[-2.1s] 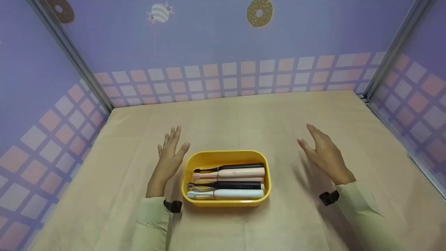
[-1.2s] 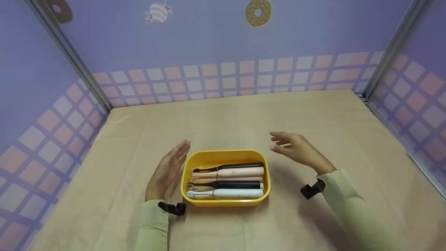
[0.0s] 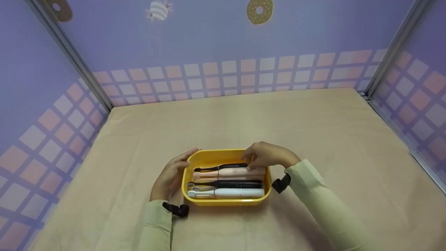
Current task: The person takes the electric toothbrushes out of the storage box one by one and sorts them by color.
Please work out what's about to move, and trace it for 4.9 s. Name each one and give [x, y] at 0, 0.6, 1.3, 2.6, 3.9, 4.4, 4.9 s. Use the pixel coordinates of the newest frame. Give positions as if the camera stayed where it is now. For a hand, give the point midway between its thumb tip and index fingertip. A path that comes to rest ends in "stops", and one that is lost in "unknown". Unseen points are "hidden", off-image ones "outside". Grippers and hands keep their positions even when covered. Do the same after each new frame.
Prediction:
pink electric toothbrush: [233, 172] [233, 171] [233, 172] [232, 172] [231, 168] [229, 157] [233, 135]
right hand: [242, 162] [242, 169] [244, 170] [243, 171] [242, 168] [240, 159] [242, 144]

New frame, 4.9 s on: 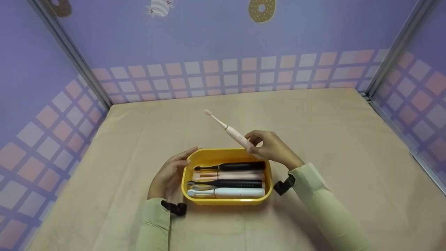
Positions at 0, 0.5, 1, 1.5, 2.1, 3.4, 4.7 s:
pink electric toothbrush: [233, 134] [242, 119] [245, 119] [248, 119] [249, 119] stops
right hand: [243, 143] [246, 130] [246, 129] [246, 127] [246, 128] [246, 129] [260, 129]

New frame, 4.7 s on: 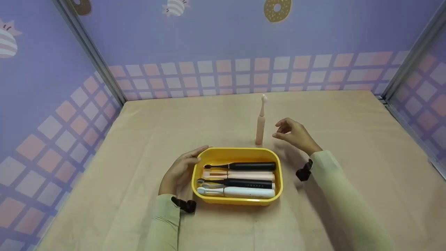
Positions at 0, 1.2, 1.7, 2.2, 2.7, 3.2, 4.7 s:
right hand: [272, 129] [256, 150] [249, 159] [242, 164] [236, 167] [233, 171] [231, 173]

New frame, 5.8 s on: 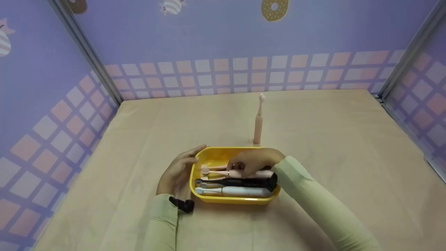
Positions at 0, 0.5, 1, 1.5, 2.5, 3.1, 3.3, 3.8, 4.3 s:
pink electric toothbrush: [239, 174] [239, 174] [240, 174] [241, 169] [245, 154] [250, 142] [253, 138] [260, 127] [267, 119]
right hand: [233, 171] [239, 172] [242, 172] [243, 169] [243, 154] [248, 144] [250, 139] [256, 128] [263, 121]

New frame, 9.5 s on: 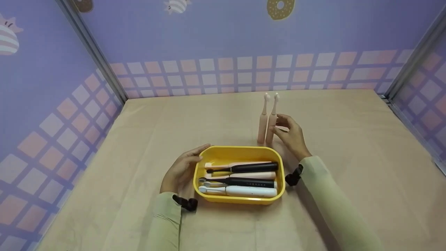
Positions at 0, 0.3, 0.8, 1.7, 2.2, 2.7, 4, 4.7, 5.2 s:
right hand: [271, 119] [275, 118] [283, 114] [271, 127] [257, 146] [248, 164] [246, 181] stops

